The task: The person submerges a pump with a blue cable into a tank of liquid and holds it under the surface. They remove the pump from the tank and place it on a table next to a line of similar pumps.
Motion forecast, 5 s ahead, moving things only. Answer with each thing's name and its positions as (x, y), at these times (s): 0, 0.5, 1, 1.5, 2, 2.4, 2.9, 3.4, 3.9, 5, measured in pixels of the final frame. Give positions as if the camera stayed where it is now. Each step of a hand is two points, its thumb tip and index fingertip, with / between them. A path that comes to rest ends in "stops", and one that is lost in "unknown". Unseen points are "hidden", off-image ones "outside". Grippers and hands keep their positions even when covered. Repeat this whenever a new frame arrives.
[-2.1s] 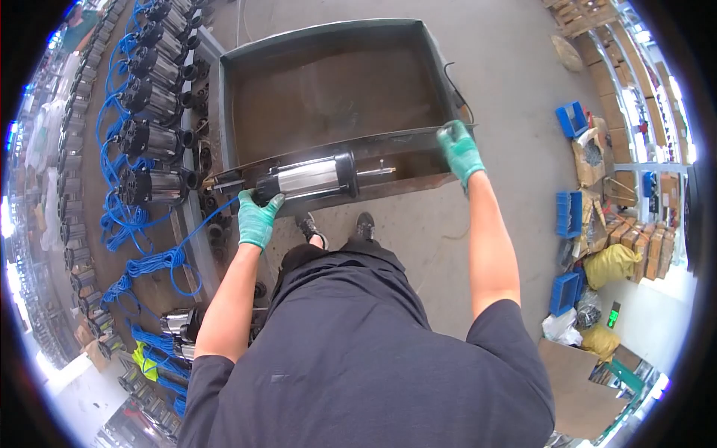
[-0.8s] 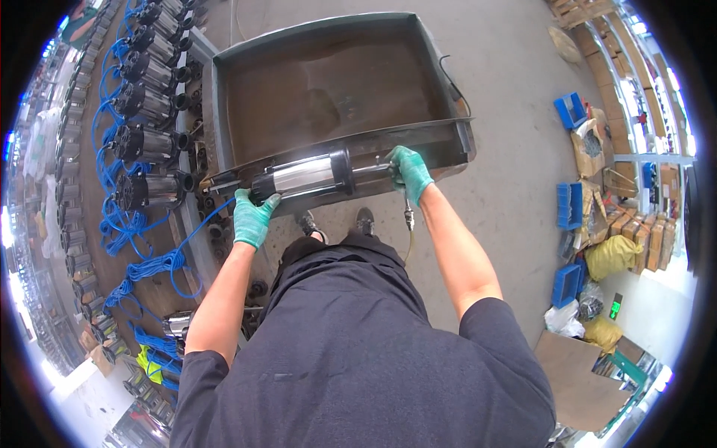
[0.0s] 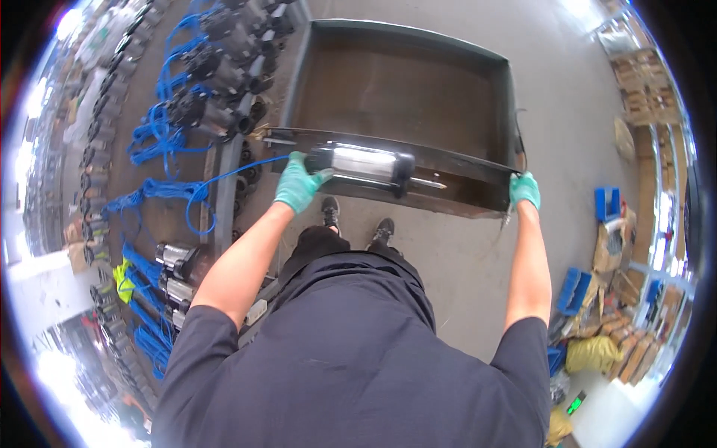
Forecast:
metal valve stem adapter with T-handle: (278, 141) (278, 141) (281, 143) (285, 159) (293, 160) stops
left hand: (331, 173)/(311, 157) (317, 162)/(303, 158) (281, 139)/(281, 143) (281, 154)/(283, 155) (284, 147)/(298, 152) (298, 171)/(294, 162) (299, 168)/(305, 158) (291, 170)/(300, 160) (293, 167)/(294, 166) (290, 172)/(281, 168)
right hand: (513, 173)/(522, 178) (393, 147)/(401, 141) (408, 147)/(409, 144) (409, 147)/(411, 144) (410, 148)/(412, 145) (410, 148)/(412, 146) (410, 150)/(411, 149) (404, 149)/(408, 147) (401, 149)/(404, 148) (398, 150)/(401, 148)

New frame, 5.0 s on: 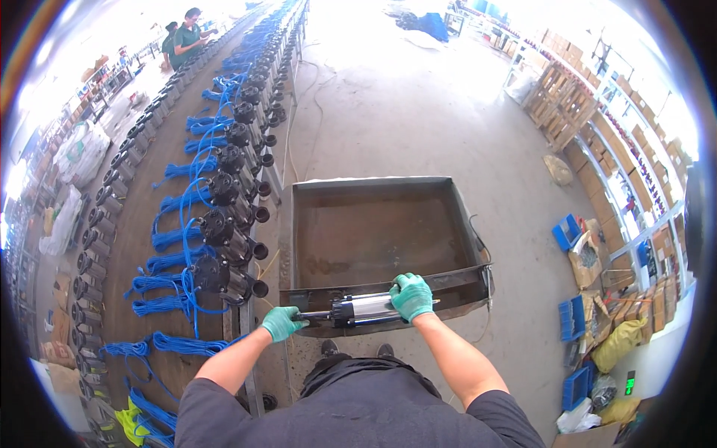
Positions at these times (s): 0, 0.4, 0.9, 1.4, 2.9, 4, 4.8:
metal air chuck on a hose: (488, 283) (488, 283) (488, 283) (488, 283) (287, 344) (290, 347) (488, 287)
left hand: (307, 323)/(297, 320) (307, 317)/(306, 322) (305, 320)/(295, 316) (305, 320)/(297, 310) (277, 304)/(285, 312) (288, 303)/(294, 313) (353, 310)/(358, 312)
right hand: (396, 286)/(398, 283) (396, 286)/(398, 283) (395, 284)/(396, 282) (419, 280)/(421, 276) (392, 290)/(395, 285) (393, 287)/(394, 283) (487, 302)/(488, 301)

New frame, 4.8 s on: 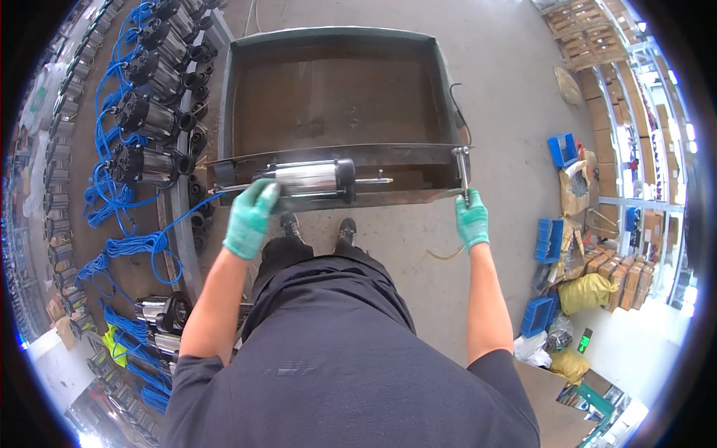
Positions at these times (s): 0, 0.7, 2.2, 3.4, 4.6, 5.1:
steel and black pump with blue cable: (306, 179) (306, 179) (321, 121) stops
metal valve stem adapter with T-handle: (231, 188) (231, 188) (260, 123) (268, 120) stops
metal valve stem adapter with brass tip: (374, 180) (374, 180) hidden (357, 112) stops
left hand: (276, 186)/(285, 187) (213, 216)/(204, 209) (261, 134)/(257, 147) (249, 137)/(243, 150) (249, 137)/(242, 150) unknown
right hand: (458, 195)/(460, 194) (383, 171)/(391, 155) (350, 113)/(352, 100) (422, 120)/(429, 129) stops

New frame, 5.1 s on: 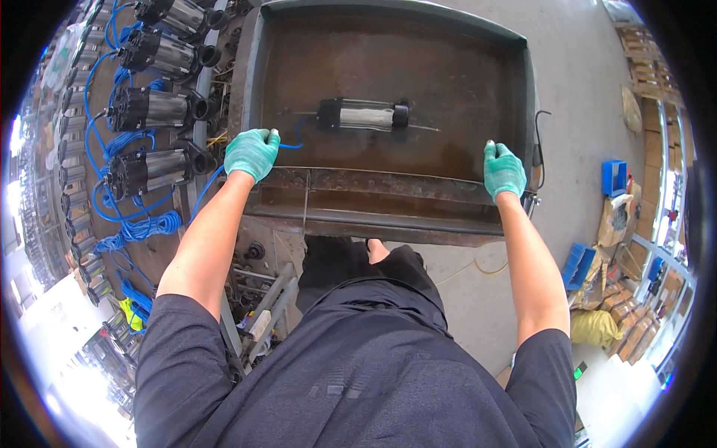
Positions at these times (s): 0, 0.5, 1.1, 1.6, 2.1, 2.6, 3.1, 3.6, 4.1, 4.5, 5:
steel and black pump with blue cable: (363, 115) (363, 114) (381, 111) (392, 118) (382, 122) (379, 124) (371, 129) (360, 109) (358, 107) (361, 109) (364, 112)
metal valve stem adapter with brass tip: (423, 128) (423, 127) (416, 123) (416, 127) (403, 137) (401, 140) (390, 146) (378, 139) (374, 137) (377, 140) (378, 133)

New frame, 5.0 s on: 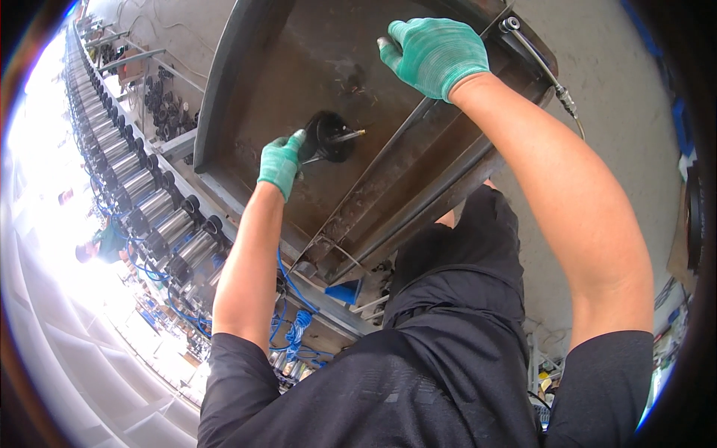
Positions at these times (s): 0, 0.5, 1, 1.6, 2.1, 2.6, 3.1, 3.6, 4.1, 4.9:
steel and black pump with blue cable: (319, 139) (317, 130) (312, 134) (259, 262) (345, 259) (371, 229) (366, 240) (370, 237) stops
metal valve stem adapter with T-handle: hidden hidden hidden (220, 305) (308, 306) (334, 272) (340, 256) (340, 260) (341, 255) (334, 270)
metal valve stem adapter with brass tip: (350, 136) (345, 119) (332, 126) (306, 245) (413, 202) (428, 187) hidden hidden hidden hidden
left hand: (303, 131)/(305, 142) (298, 116)/(300, 131) (280, 149)/(286, 155) (263, 274)/(274, 264) (377, 246)/(375, 240) (315, 277)/(301, 273) (321, 251)/(335, 254) (326, 259)/(336, 250) (322, 251)/(340, 252) (323, 270)/(323, 258)
right hand: (388, 38)/(408, 42) (391, 38)/(404, 40) (385, 37)/(404, 40) (316, 236)/(306, 204) (411, 193)/(415, 181) (410, 179)/(411, 157) (360, 215)/(364, 203) stops

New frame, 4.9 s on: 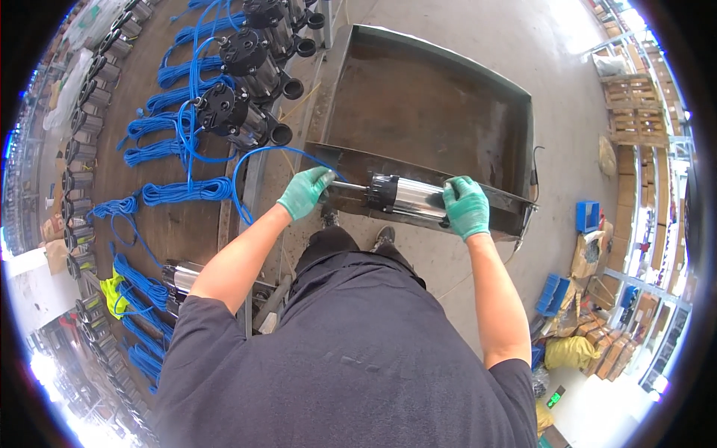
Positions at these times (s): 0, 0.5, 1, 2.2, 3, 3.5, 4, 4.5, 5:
steel and black pump with blue cable: (417, 198) (415, 199) hidden (410, 196) (408, 192) (408, 191) (415, 193) (489, 213) (492, 210)
metal valve stem adapter with T-handle: (347, 186) (333, 169) (319, 154) (330, 157) stops
metal valve stem adapter with brass tip: hidden hidden hidden (451, 211) (454, 208) (444, 206) (476, 202) hidden hidden
left hand: (334, 177)/(337, 171) (314, 161)/(317, 178) (296, 161)/(292, 148) (380, 213)/(384, 172) (378, 209)/(381, 166) (377, 208)/(380, 167) (337, 171)/(346, 160) (419, 201)/(429, 185) (429, 198)/(434, 182)

